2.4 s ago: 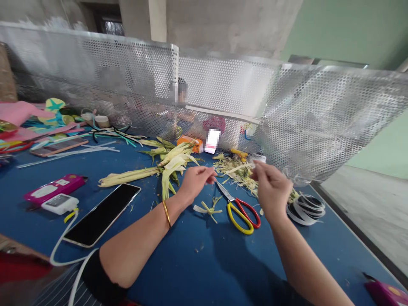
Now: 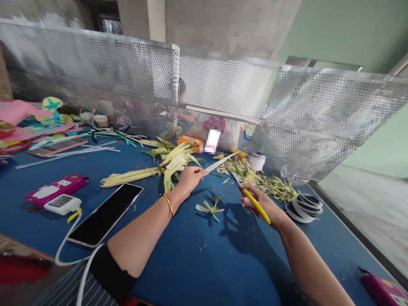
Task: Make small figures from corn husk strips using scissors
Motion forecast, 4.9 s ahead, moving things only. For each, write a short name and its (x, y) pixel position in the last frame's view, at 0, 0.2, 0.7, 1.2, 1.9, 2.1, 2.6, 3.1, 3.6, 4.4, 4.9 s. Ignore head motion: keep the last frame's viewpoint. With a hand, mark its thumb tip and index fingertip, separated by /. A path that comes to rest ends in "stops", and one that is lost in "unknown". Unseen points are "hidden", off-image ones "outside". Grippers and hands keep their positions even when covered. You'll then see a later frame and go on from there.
pale corn husk strip: (217, 164) (219, 166) (218, 175) (202, 169) (203, 170) (200, 172) (204, 177) (201, 174) (218, 190) (223, 186) (223, 187)
scissors with yellow and red handles: (247, 193) (247, 193) (248, 193) (246, 191) (240, 199) (237, 201) (234, 203) (242, 198) (235, 193) stops
left hand: (207, 172)/(208, 176) (209, 173)/(210, 177) (211, 179)/(211, 185) (206, 167)/(204, 171) (204, 168)/(202, 169) (201, 171)/(200, 171) (207, 176)/(205, 176) (209, 173)/(207, 173) (232, 195)/(230, 195) (229, 196)/(227, 202) (229, 199)/(228, 201)
right hand: (241, 198)/(239, 189) (241, 198)/(239, 188) (240, 192)/(236, 190) (241, 192)/(235, 186) (230, 204)/(227, 193) (229, 207)/(227, 193) (225, 204)/(225, 194) (239, 198)/(242, 196) (238, 206)/(227, 199) (234, 207)/(226, 206) (233, 204)/(230, 209)

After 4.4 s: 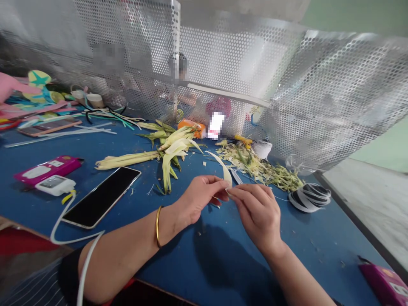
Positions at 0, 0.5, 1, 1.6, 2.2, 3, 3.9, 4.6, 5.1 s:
pale corn husk strip: (225, 172) (225, 173) (229, 174) (234, 175) (232, 175) (225, 175) (224, 176) (229, 175) (232, 195)
left hand: (232, 183)/(229, 189) (231, 186)/(230, 188) (232, 187)/(232, 189) (234, 191)/(233, 189) (235, 194)/(234, 192) (235, 190)/(227, 190) (233, 189)/(228, 189) (231, 190)/(230, 189) (235, 195)/(234, 187)
right hand: (237, 194)/(228, 193) (235, 192)/(231, 197) (233, 191)/(237, 193) (231, 191)/(233, 189) (232, 188)/(234, 196) (236, 193)/(229, 194) (234, 192)/(230, 193) (232, 191)/(233, 199) (233, 191)/(237, 195)

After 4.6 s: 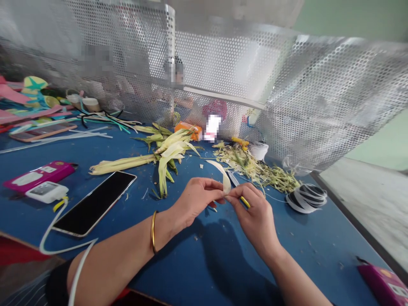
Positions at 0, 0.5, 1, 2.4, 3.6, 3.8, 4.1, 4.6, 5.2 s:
pale corn husk strip: (225, 178) (228, 198) (223, 187) (217, 183) (221, 179) (222, 180) (225, 195) (222, 186) (223, 182)

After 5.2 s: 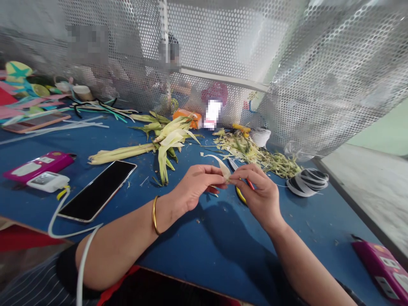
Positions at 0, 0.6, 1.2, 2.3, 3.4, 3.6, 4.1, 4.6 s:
pale corn husk strip: (223, 167) (233, 174) (229, 171) (236, 170) (220, 171) (222, 168) (235, 172) (231, 178)
right hand: (234, 178)/(231, 180) (233, 178)/(232, 184) (232, 178)/(237, 173) (233, 178)/(233, 182) (231, 179)/(230, 180) (231, 179)/(227, 182) (234, 177)/(235, 177) (233, 178)/(237, 172)

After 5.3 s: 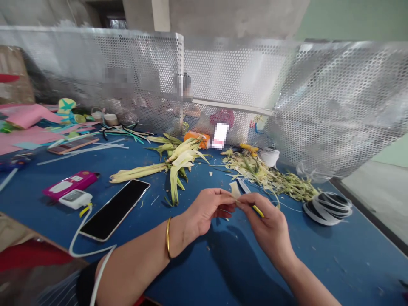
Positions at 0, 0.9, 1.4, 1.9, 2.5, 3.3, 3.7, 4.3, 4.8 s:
pale corn husk strip: (235, 191) (243, 195) (241, 189) (237, 186) (239, 189) (237, 188) (237, 190) stops

